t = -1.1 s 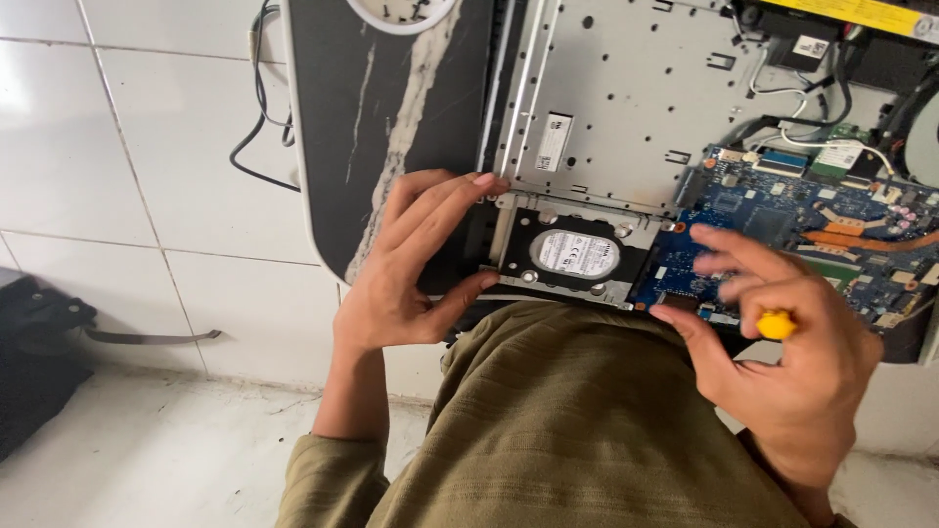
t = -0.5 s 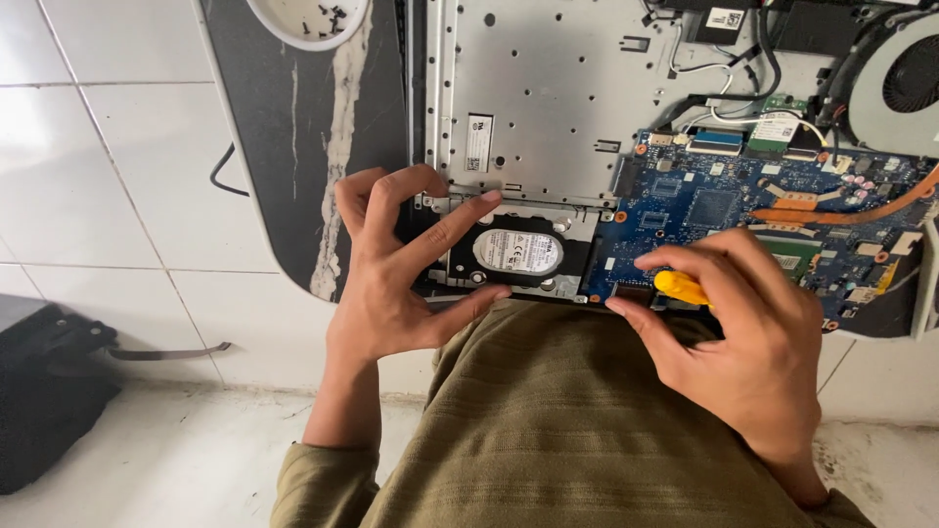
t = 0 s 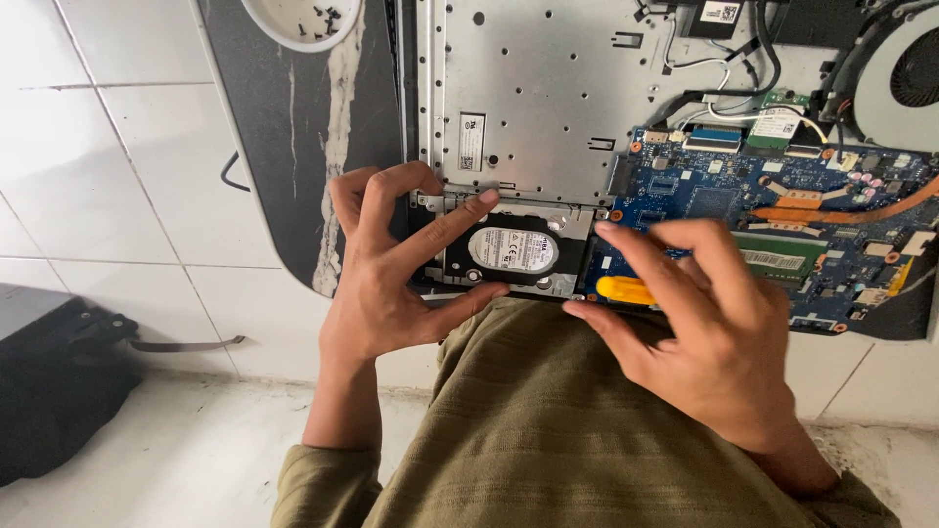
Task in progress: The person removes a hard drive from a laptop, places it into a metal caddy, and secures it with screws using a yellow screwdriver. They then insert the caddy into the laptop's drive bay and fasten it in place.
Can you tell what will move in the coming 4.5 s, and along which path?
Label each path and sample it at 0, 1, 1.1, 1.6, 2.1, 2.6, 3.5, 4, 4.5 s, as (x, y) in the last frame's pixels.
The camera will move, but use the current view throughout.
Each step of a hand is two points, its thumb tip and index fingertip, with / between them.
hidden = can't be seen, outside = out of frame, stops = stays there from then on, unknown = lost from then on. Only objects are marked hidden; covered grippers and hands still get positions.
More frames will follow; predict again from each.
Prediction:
yellow screwdriver: (631, 290) (585, 280) (582, 278) (571, 282) (904, 334) (857, 310) (891, 315) (901, 308) (900, 323)
hard drive in metal caddy: (514, 249) (504, 258) (501, 256) (493, 256) (491, 251) (493, 253) (502, 302) stops
opened laptop: (660, 144) (660, 144) (660, 144) (660, 144) (660, 144) (660, 143) (687, 178) (712, 176) (699, 215)
left hand: (512, 283)/(491, 195) (524, 301)/(438, 253) (520, 299)/(435, 252) (485, 283)/(423, 248) (485, 275)/(424, 246) (482, 277)/(408, 248) (506, 315)/(422, 248) (558, 288)/(505, 213) (484, 266)/(406, 189)
right hand: (565, 306)/(608, 228) (533, 295)/(559, 209) (528, 297)/(557, 208) (510, 303)/(551, 199) (775, 323)/(899, 260) (735, 321)/(883, 247) (761, 325)/(926, 247) (760, 310)/outside (766, 335)/(931, 238)

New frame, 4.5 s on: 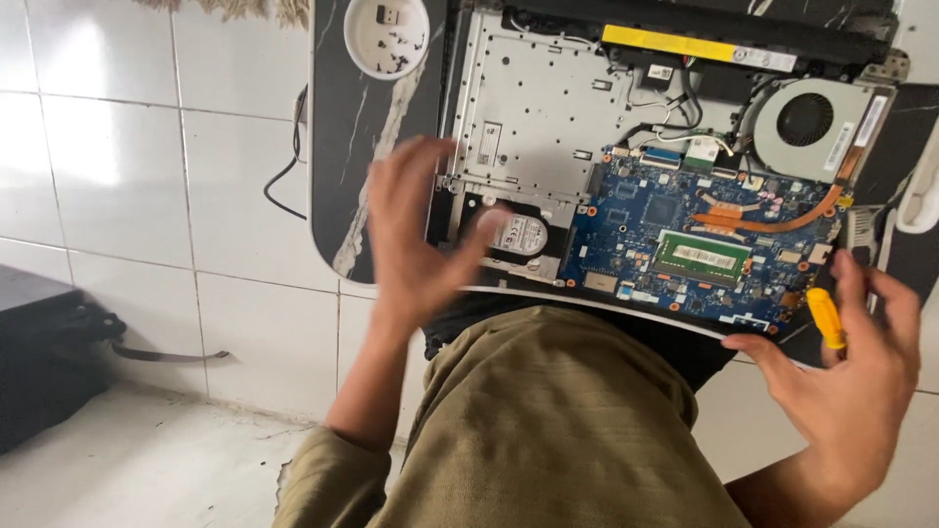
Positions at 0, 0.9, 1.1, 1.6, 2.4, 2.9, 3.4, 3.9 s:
yellow screwdriver: (829, 326) outside (915, 284) (889, 282) (762, 296) (758, 299) (745, 295) (720, 271)
small black screw: hidden hidden hidden hidden (602, 252) (611, 256) (608, 247) (616, 226)
left hand: (507, 210)/(461, 146) (378, 65)/(386, 64) (369, 56)/(386, 48) (374, 57)/(383, 58) (599, 259)/(586, 239) (608, 266)/(597, 250) (605, 244)/(607, 240) (600, 225)/(611, 185)
right hand: (727, 343)/(840, 256) outside outside outside/(932, 271) (815, 314)/(818, 295) (802, 308)/(809, 300) (775, 302)/(785, 299) (731, 277)/(736, 262)

